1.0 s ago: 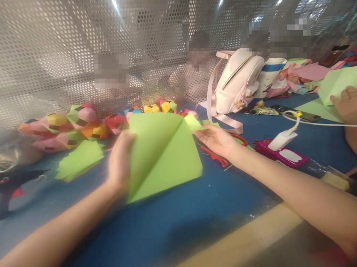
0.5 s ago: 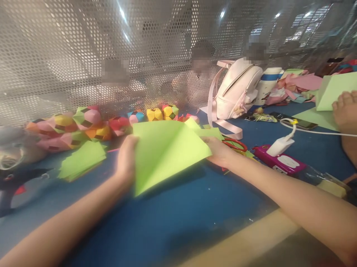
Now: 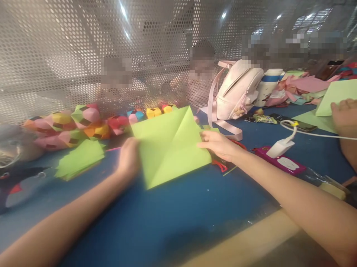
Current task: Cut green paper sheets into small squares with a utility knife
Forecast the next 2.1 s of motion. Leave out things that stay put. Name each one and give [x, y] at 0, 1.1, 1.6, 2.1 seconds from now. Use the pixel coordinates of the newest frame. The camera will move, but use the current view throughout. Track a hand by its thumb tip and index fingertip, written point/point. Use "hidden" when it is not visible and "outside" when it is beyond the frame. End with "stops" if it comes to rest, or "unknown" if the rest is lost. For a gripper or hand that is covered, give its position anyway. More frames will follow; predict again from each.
green paper sheet: [170, 147] [179, 162] [165, 170] [165, 170]
right hand: [194, 148]/[192, 139] [196, 139]/[197, 136] [184, 149]/[188, 150] [186, 160]/[186, 156]

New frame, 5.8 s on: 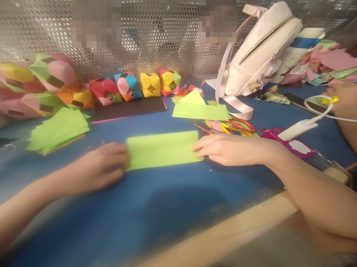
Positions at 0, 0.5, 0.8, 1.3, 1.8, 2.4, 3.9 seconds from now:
right hand: [210, 153]/[200, 166] [210, 155]/[200, 167] [210, 156]/[204, 168] [208, 157]/[210, 169] [192, 147]/[185, 149] [174, 150]/[165, 150] [165, 142]/[162, 120]

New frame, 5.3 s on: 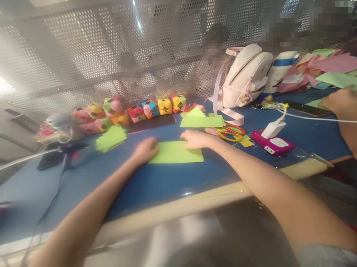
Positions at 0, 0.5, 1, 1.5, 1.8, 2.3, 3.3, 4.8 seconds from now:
green paper sheet: [175, 152] [164, 133] [166, 141] [164, 141] [165, 141] [165, 144] [156, 143] [166, 139]
left hand: [157, 148]/[157, 145] [150, 139]/[152, 134] [162, 151]/[165, 151] [162, 153]/[162, 158] [166, 155]/[166, 158] [160, 168]/[157, 165] [165, 161]/[164, 160] [157, 145]/[156, 139]
right hand: [186, 146]/[181, 142] [176, 134]/[174, 136] [169, 150]/[171, 150] [187, 146]/[189, 150] [175, 151]/[175, 154] [191, 153]/[188, 158] [177, 147]/[180, 149] [207, 137]/[204, 132]

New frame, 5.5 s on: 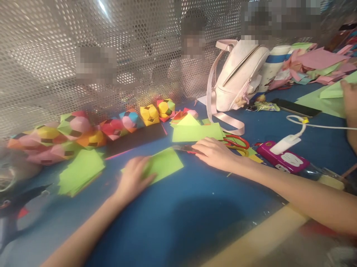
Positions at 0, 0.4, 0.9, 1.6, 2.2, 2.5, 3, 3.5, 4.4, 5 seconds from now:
red utility knife: [192, 151] [203, 166] [204, 166] [206, 168] [207, 168] [206, 169] [206, 173] [203, 178] [200, 185] [195, 186]
left hand: [152, 172]/[151, 158] [151, 170]/[151, 158] [153, 173]/[155, 167] [160, 171]/[164, 162] [168, 173]/[177, 164] [168, 173]/[176, 164] unknown
right hand: [198, 152]/[193, 151] [209, 165]/[201, 165] [211, 166]/[202, 165] [212, 168]/[203, 167] [212, 169]/[204, 169] [211, 171]/[203, 171] [213, 175]/[201, 173] [212, 183]/[198, 179] [210, 190]/[197, 186] [206, 192]/[193, 189]

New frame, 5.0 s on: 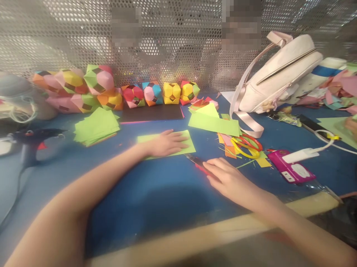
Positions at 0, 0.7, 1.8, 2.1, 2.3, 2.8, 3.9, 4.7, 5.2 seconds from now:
red utility knife: [202, 167] [201, 167] [195, 168] [193, 167] [193, 168] [195, 164] [189, 165] [186, 167] [183, 167]
right hand: [211, 174]/[200, 168] [210, 175]/[199, 169] [204, 174]/[194, 172] [203, 173]/[192, 170] [203, 173]/[192, 170] [208, 170]/[195, 168] [199, 173]/[189, 169] [195, 176]/[188, 174] [192, 177]/[186, 175]

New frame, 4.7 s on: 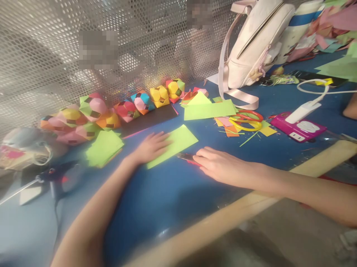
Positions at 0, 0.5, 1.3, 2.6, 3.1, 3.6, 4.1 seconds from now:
red utility knife: [192, 159] [190, 161] [185, 164] [177, 169] [173, 170] [171, 172] [169, 172]
right hand: [203, 166]/[197, 165] [201, 167]/[196, 167] [197, 170]/[193, 172] [187, 174]/[181, 174] [183, 177]/[179, 177] [181, 177]/[178, 179] [180, 177]/[176, 178]

